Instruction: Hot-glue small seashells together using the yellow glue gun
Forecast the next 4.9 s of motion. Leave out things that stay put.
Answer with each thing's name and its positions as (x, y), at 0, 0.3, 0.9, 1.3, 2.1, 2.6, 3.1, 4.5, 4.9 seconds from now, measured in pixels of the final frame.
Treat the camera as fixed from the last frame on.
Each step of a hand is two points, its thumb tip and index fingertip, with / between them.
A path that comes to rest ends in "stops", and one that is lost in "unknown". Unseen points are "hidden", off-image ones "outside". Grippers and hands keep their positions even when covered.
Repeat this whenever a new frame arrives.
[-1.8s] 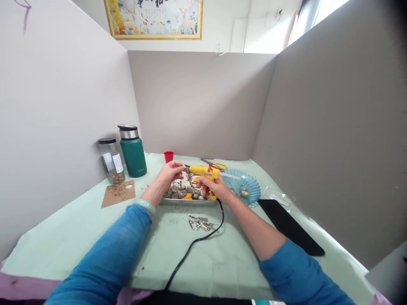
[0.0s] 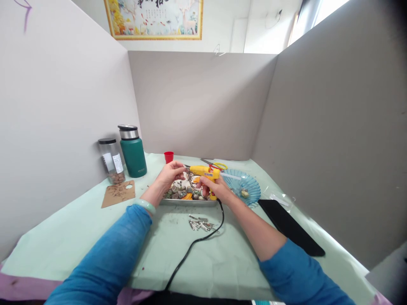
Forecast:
yellow hot glue gun: (207, 172) (208, 172) (208, 172) (208, 172) (208, 172) (210, 171) (212, 169) (216, 167) (216, 168)
small metal hair clip: (184, 166) (186, 167) (186, 167) (187, 168) (186, 167) (186, 167) (198, 177) (203, 174) (203, 174)
left hand: (189, 169)/(182, 167) (191, 171)/(184, 169) (189, 168)/(182, 167) (191, 170)/(184, 168) (190, 169)/(183, 167) (188, 167)/(182, 166) (198, 178)/(197, 176) (188, 193)/(192, 193) (192, 179)/(192, 177)
right hand: (199, 177)/(199, 187) (200, 177)/(199, 187) (200, 177)/(199, 187) (200, 176)/(199, 187) (200, 177)/(199, 187) (201, 174)/(200, 183) (199, 177)/(202, 176) (203, 175)/(206, 173) (203, 175)/(207, 172)

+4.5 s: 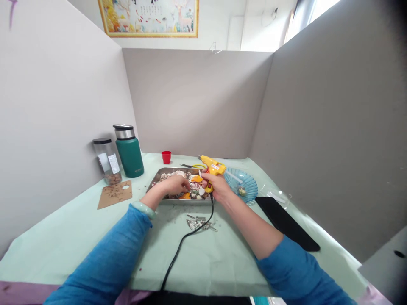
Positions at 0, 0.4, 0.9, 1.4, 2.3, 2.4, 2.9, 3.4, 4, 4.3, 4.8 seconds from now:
left hand: (186, 192)/(190, 192) (190, 178)/(190, 177) (193, 177)/(194, 172) (196, 178)/(194, 171) (196, 179)/(194, 173) (196, 179)/(194, 173) (197, 179)/(194, 174) (197, 178)/(194, 173) (194, 170)/(196, 171) (196, 169)/(199, 173) (199, 173)/(201, 173)

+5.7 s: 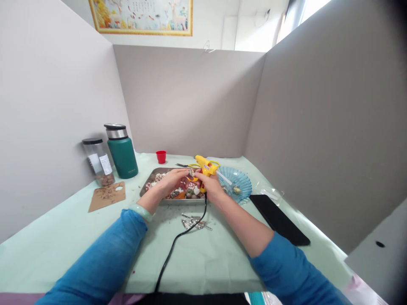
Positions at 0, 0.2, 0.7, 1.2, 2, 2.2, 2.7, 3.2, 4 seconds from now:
left hand: (194, 172)/(198, 174) (193, 172)/(196, 173) (196, 175)/(198, 174) (195, 174)/(197, 174) (193, 167)/(191, 169) (193, 169)/(192, 170) (195, 178)/(190, 171) (195, 179)/(190, 173) (184, 164)/(186, 172)

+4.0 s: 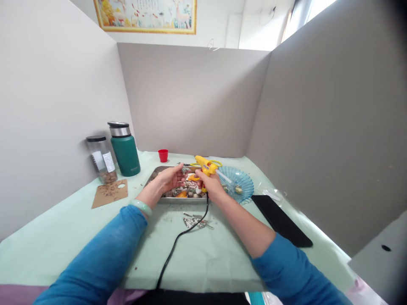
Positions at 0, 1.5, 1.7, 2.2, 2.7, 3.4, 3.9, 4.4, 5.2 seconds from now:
left hand: (186, 163)/(188, 171) (194, 177)/(197, 171) (195, 178)/(196, 173) (194, 173)/(196, 170) (194, 175)/(196, 172) (194, 176)/(199, 171) (195, 177)/(194, 171) (196, 176)/(194, 174) (192, 173)/(192, 170)

